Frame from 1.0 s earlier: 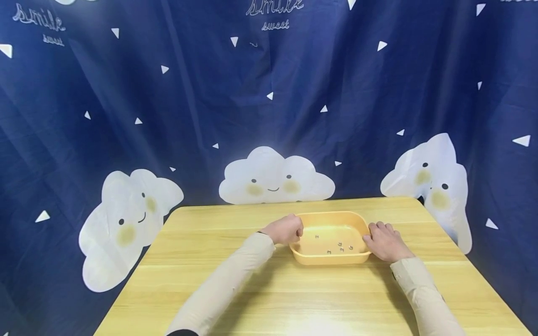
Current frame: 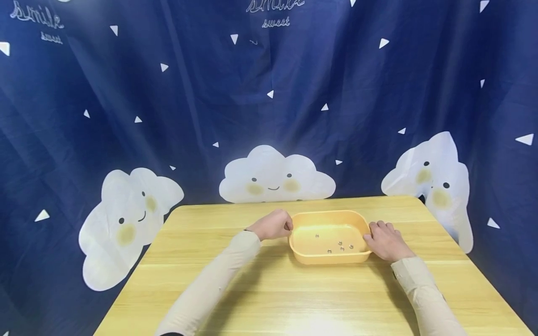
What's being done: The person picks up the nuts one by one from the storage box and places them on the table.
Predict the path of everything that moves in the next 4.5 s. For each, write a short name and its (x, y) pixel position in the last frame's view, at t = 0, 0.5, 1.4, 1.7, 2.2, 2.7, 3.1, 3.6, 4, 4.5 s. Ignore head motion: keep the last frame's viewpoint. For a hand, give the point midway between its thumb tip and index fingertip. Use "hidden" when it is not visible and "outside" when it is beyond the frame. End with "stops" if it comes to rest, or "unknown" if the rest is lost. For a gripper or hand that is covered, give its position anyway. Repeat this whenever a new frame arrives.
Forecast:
small silver hex nut: (290, 231) (275, 231) (252, 240) stops
left hand: (289, 234) (273, 233) (251, 239) (249, 243) stops

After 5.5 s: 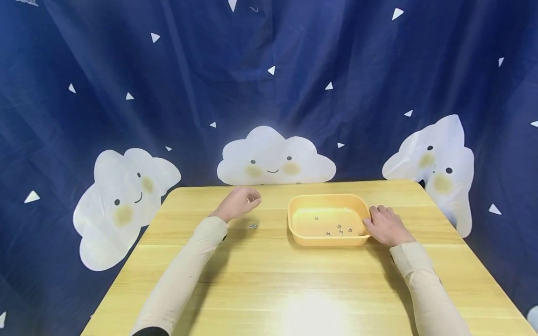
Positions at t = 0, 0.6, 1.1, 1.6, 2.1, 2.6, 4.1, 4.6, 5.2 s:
left hand: (259, 201) (283, 207) (305, 218) (319, 229) (328, 236) (327, 238) (322, 235) stops

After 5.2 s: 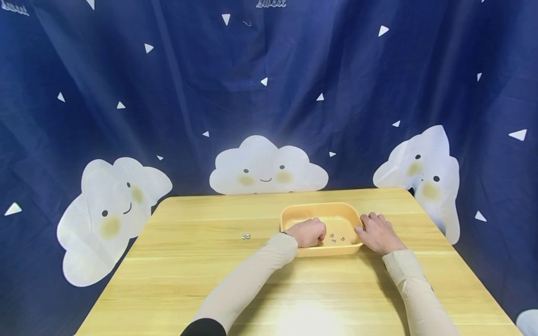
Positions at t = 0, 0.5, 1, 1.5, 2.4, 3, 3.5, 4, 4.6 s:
small silver hex nut: (321, 243) (319, 243) (313, 244) hidden hidden (290, 231) (284, 227) (271, 228) (251, 233)
left hand: (317, 242) (314, 242) (307, 239) (299, 236) (288, 234) (284, 232) (283, 231) (271, 229) (251, 232)

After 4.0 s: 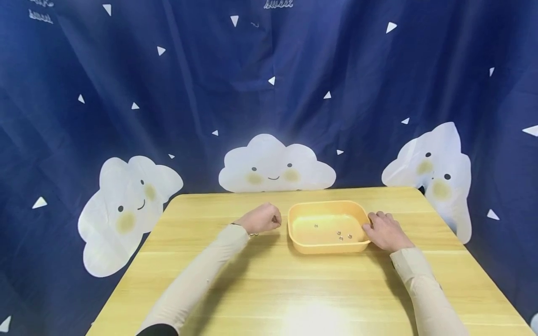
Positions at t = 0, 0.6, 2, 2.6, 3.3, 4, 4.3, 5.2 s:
small silver hex nut: (278, 225) (259, 229) stops
left hand: (278, 226) (259, 229) (259, 236) (255, 232) (252, 220) (287, 208) (304, 212) (340, 231)

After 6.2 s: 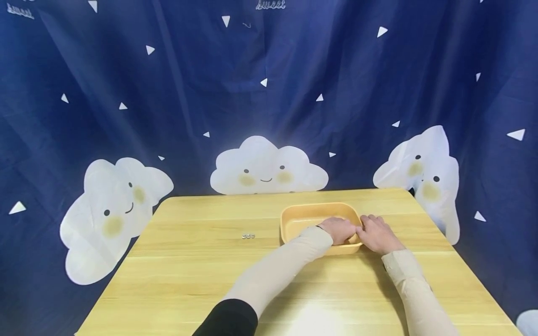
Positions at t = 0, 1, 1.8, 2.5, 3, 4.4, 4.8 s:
left hand: (346, 242) (349, 241) (343, 242) (338, 242) (331, 242) (299, 230) (292, 224)

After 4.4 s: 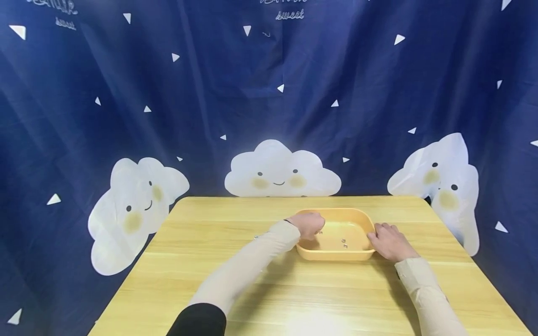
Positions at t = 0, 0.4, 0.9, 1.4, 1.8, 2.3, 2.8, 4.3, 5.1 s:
small silver hex nut: hidden hidden (307, 224) (297, 222) (291, 222) (280, 226) (274, 234) (268, 237) (268, 236)
left hand: (311, 233) (304, 226) (298, 224) (290, 220) (282, 219) (273, 225) (270, 234) (269, 238) (270, 222)

